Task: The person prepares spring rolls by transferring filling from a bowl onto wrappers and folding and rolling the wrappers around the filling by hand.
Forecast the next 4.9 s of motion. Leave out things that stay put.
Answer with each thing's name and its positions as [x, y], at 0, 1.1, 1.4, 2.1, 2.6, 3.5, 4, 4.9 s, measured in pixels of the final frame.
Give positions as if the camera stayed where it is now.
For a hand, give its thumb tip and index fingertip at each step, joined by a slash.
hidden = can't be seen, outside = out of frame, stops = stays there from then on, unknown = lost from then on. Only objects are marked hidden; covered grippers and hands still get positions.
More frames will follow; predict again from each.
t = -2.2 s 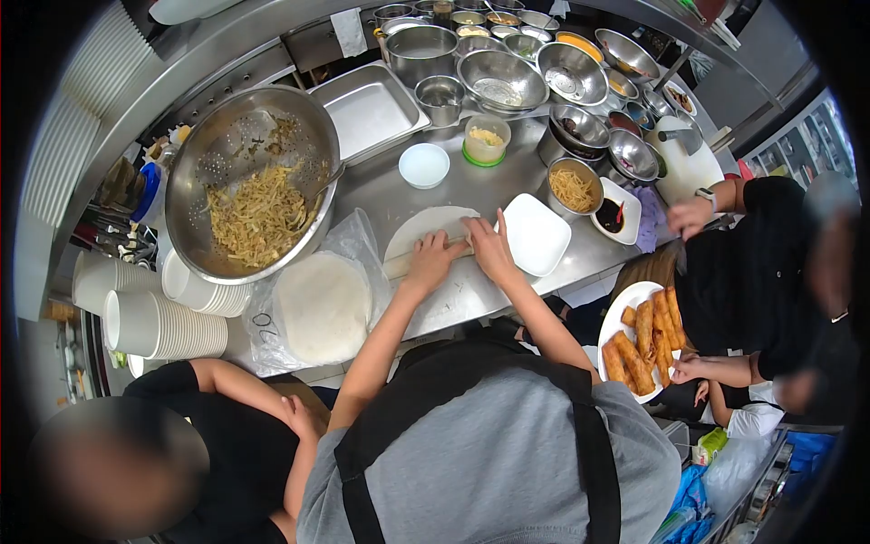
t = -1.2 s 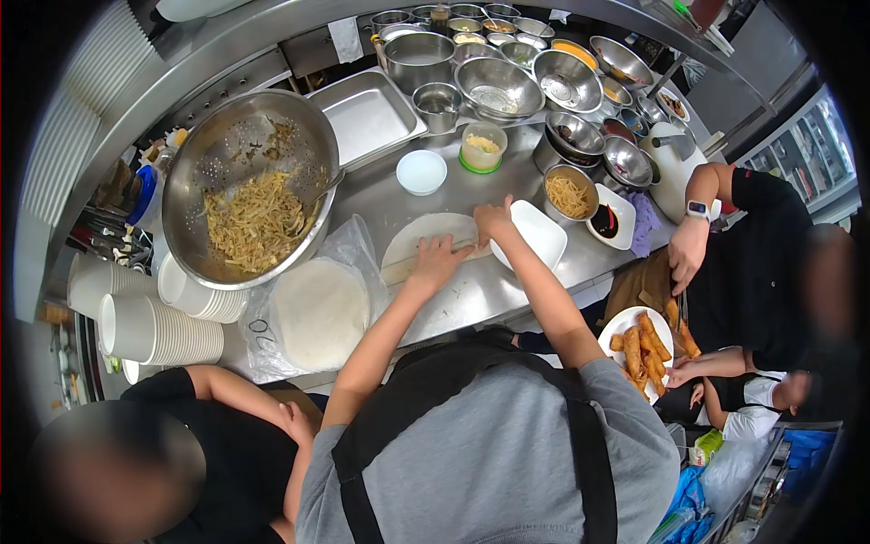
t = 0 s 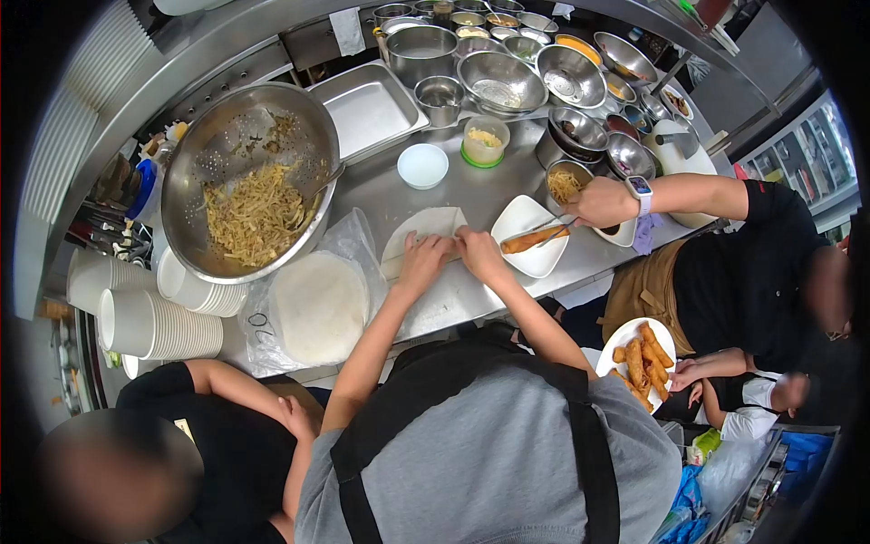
left hand: [444, 256]/[451, 245] [403, 262]/[397, 245] [405, 262]/[391, 252] [415, 271]/[413, 266] [418, 270]/[417, 252] [412, 237]/[406, 231] [406, 251]/[417, 235] [411, 270]/[422, 250]
right hand: [463, 244]/[459, 236] [466, 264]/[458, 246] [467, 264]/[459, 246] [464, 262]/[458, 247] [466, 248]/[460, 244] [452, 233]/[455, 222] [444, 273]/[446, 255] [427, 186]/[420, 187]

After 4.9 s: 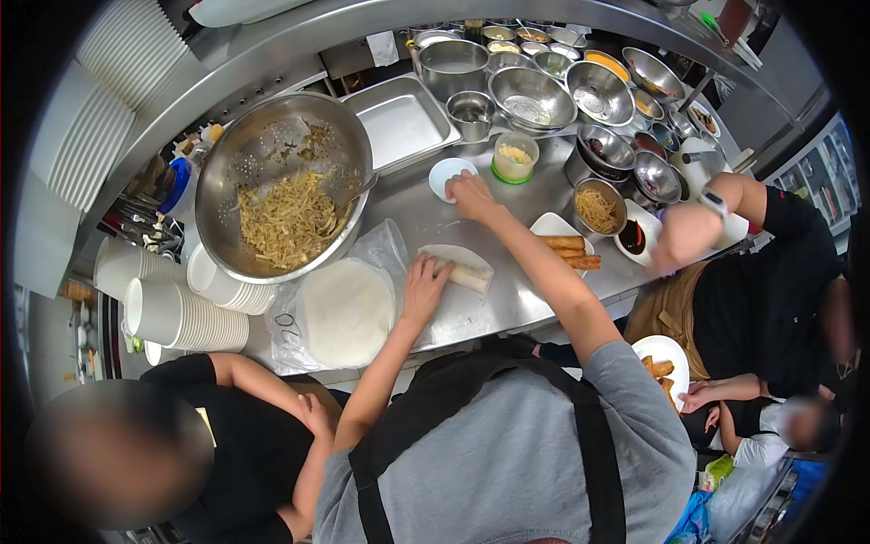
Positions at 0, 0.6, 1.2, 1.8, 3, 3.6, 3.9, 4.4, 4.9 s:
right hand: [457, 200]/[450, 201] [461, 258]/[442, 257] [456, 198]/[454, 198] [471, 267]/[454, 259] [471, 270]/[459, 264] [462, 264]/[440, 254] [478, 268]/[462, 254] [465, 198]/[461, 195] [475, 255]/[463, 252]

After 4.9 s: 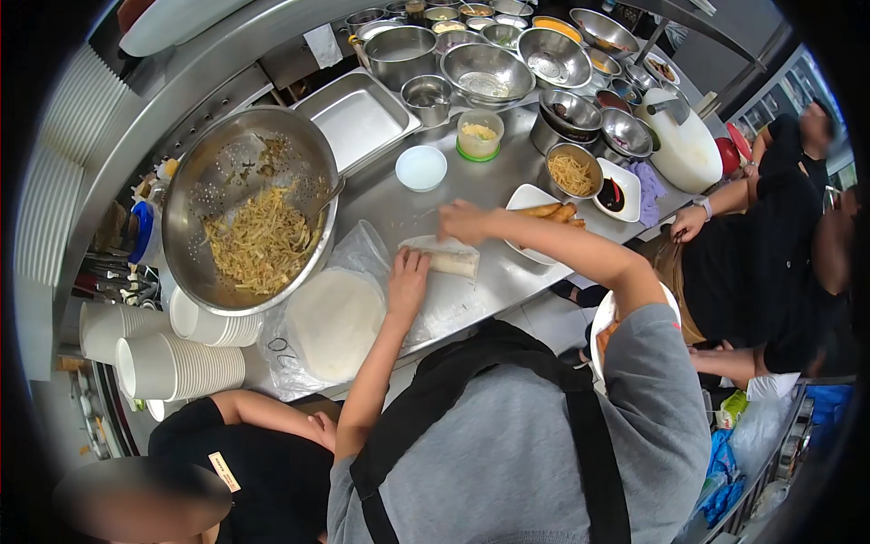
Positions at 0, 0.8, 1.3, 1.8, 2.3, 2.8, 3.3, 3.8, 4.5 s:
uncooked spring roll: [444, 261] [440, 260] [441, 258] [441, 247] [439, 240] [446, 238] [447, 251] [444, 229] [445, 230]
left hand: [420, 271]/[426, 255] [416, 270]/[428, 253] [415, 264]/[423, 247] [420, 241]/[422, 238] [424, 229]/[427, 222] [427, 248]/[441, 225] [424, 260]/[441, 238] [418, 239]/[431, 217] [421, 244]/[429, 220]
right hand: [457, 240]/[444, 240] [467, 268]/[449, 255] [469, 274]/[469, 260] [469, 258]/[472, 256] [467, 251]/[461, 237] [464, 254]/[461, 231] [469, 259]/[462, 240] [470, 228]/[455, 208] [457, 249]/[450, 238]

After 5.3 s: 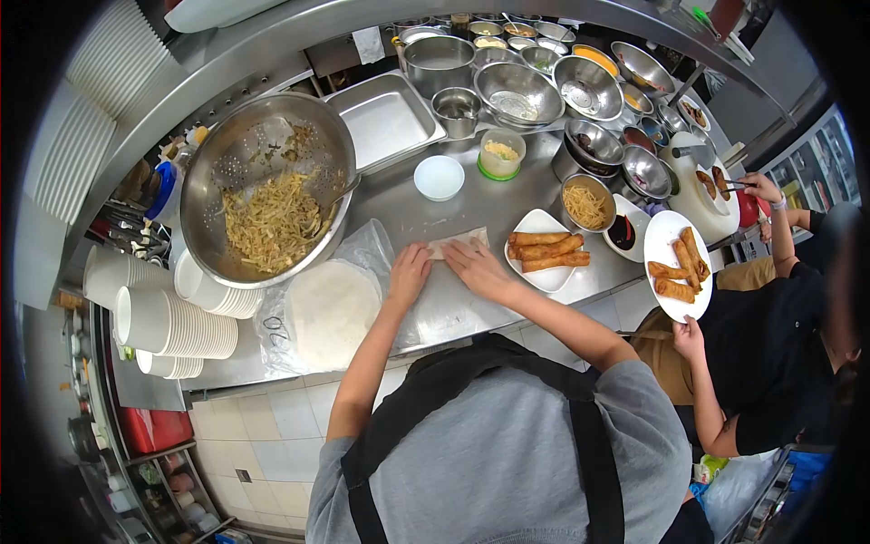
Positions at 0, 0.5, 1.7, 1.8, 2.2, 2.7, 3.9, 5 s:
uncooked spring roll: [446, 246] [452, 246] [445, 247] [445, 247] [440, 248] [449, 246] [462, 242] [464, 234]
right hand: [463, 270]/[452, 257] [473, 279]/[462, 255] [445, 201]/[438, 197] [445, 197]/[437, 192] [457, 265]/[440, 253] [474, 266]/[463, 242] [483, 250]/[479, 226] [494, 259]/[478, 237]

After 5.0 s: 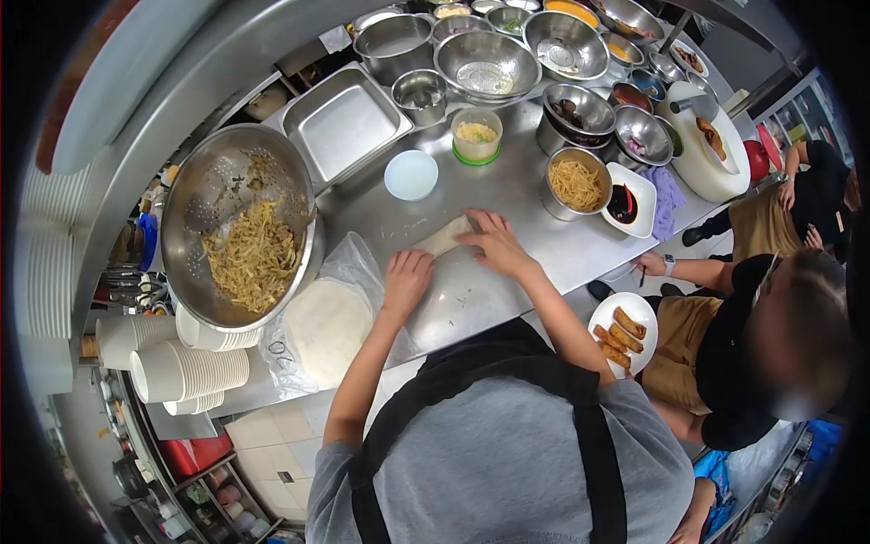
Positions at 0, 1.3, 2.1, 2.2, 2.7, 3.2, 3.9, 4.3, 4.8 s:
uncooked spring roll: [442, 239] [431, 238] [394, 161] [390, 153] [373, 119] stops
left hand: [430, 269]/[429, 254] [433, 242]/[429, 234] [366, 124]/[359, 125] [367, 127]/[358, 127] [418, 236]/[413, 219] [364, 338]/[350, 335] [343, 315]/[343, 313] [339, 318]/[338, 313] [336, 328]/[330, 322]
right hand: [481, 257]/[460, 237] [492, 244]/[498, 203] [528, 269]/[534, 239] [527, 267]/[533, 236] [482, 275]/[471, 246] [371, 305]/[365, 304] [382, 316]/[381, 312] [365, 321]/[368, 317] [350, 308]/[345, 298]

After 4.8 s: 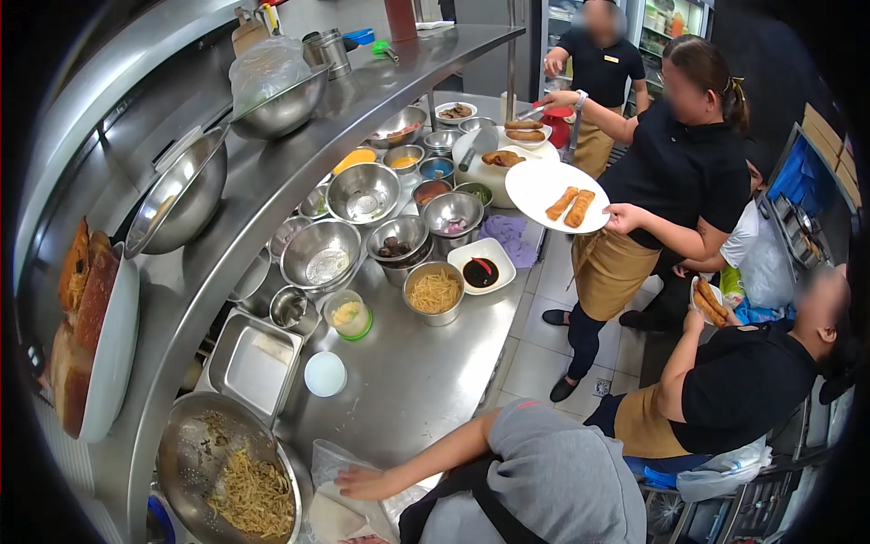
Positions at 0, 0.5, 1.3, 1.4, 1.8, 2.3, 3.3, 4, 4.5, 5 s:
round spring roll wrapper: [349, 518] [349, 525] [358, 481] [373, 446] [405, 414] [401, 422] [397, 430] [396, 446] stops
metal serving spoon: [277, 453] [277, 453] [277, 453] [277, 453] [277, 453] [277, 453] [277, 453] [261, 464] [260, 505] [249, 493]
left hand: [357, 517]/[350, 516] outside [325, 511]/[326, 482] [329, 469]/[331, 441] [373, 439]/[353, 423] [365, 448]/[359, 436] [399, 439]/[376, 428] [319, 525]/[309, 529] [296, 526]/[294, 532] [297, 526]/[293, 534]
right hand: [354, 494]/[345, 490] [380, 515]/[344, 509] [354, 415]/[347, 440] [371, 375]/[360, 401] [401, 371]/[384, 353] [397, 377]/[379, 361] [400, 407]/[378, 387] [269, 458]/[264, 456] [264, 487]/[263, 485] [258, 479]/[258, 476]

